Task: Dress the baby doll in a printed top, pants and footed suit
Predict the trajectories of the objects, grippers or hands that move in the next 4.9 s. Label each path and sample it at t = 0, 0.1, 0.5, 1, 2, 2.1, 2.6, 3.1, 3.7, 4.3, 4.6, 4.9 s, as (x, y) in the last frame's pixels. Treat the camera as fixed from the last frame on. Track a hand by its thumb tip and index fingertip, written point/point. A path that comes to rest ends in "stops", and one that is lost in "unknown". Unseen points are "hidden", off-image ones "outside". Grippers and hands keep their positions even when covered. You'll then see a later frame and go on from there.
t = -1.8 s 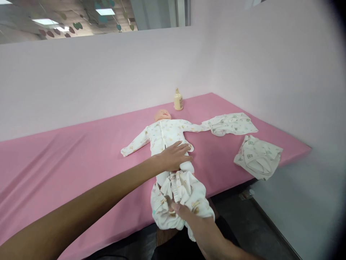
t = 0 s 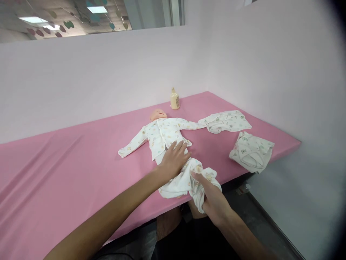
white printed baby pants: (190, 179) (191, 179) (195, 181) (196, 181) (192, 176) (192, 175) (192, 179) (188, 178) (184, 174) (188, 177) stops
left hand: (180, 164)/(189, 155) (180, 163)/(187, 157) (200, 189)/(191, 176) (194, 175)/(186, 181) (197, 174)/(188, 154) (203, 184)/(190, 156) (195, 175)/(195, 173) (188, 168)/(187, 163) (181, 163)/(182, 158) (193, 192)/(189, 168) (188, 182)/(189, 168) (194, 188)/(188, 169)

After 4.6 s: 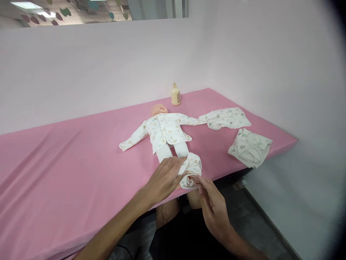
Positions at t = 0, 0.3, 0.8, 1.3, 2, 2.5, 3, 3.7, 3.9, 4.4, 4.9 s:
white printed baby pants: (189, 169) (189, 168) (190, 166) (191, 170) (187, 159) (188, 156) (187, 159) (179, 165) (179, 165) (176, 161) (176, 159)
left hand: (187, 173)/(188, 161) (193, 179)/(188, 162) (183, 174)/(188, 161) (183, 181)/(189, 159) (185, 167)/(184, 157) (185, 161)/(185, 160) (185, 168)/(187, 154) (162, 167)/(161, 171) (166, 174)/(163, 173) (158, 157)/(158, 159) (156, 153)/(157, 155)
right hand: (199, 191)/(193, 178) (198, 187)/(194, 174) (196, 182)/(193, 171) (197, 180)/(198, 162) (195, 165)/(195, 159) (195, 158)/(196, 158) (193, 165)/(193, 154) (194, 153)/(190, 151) (193, 156)/(191, 155) (189, 144)/(189, 145) (187, 142)/(188, 144)

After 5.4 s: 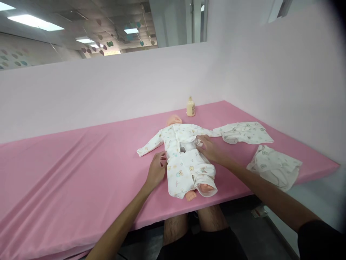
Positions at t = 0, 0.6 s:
left hand: (168, 160)/(167, 153) (163, 135)/(159, 143)
right hand: (197, 146)/(195, 138) (188, 125)/(191, 128)

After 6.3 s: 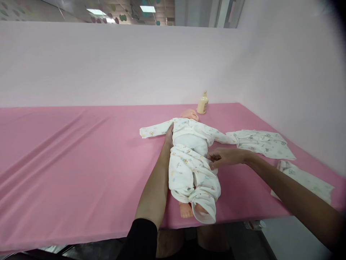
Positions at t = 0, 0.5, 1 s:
white printed baby pants: (192, 176) (196, 165) (195, 168)
right hand: (212, 169)/(219, 164) (206, 136)/(209, 139) (212, 155)/(206, 151)

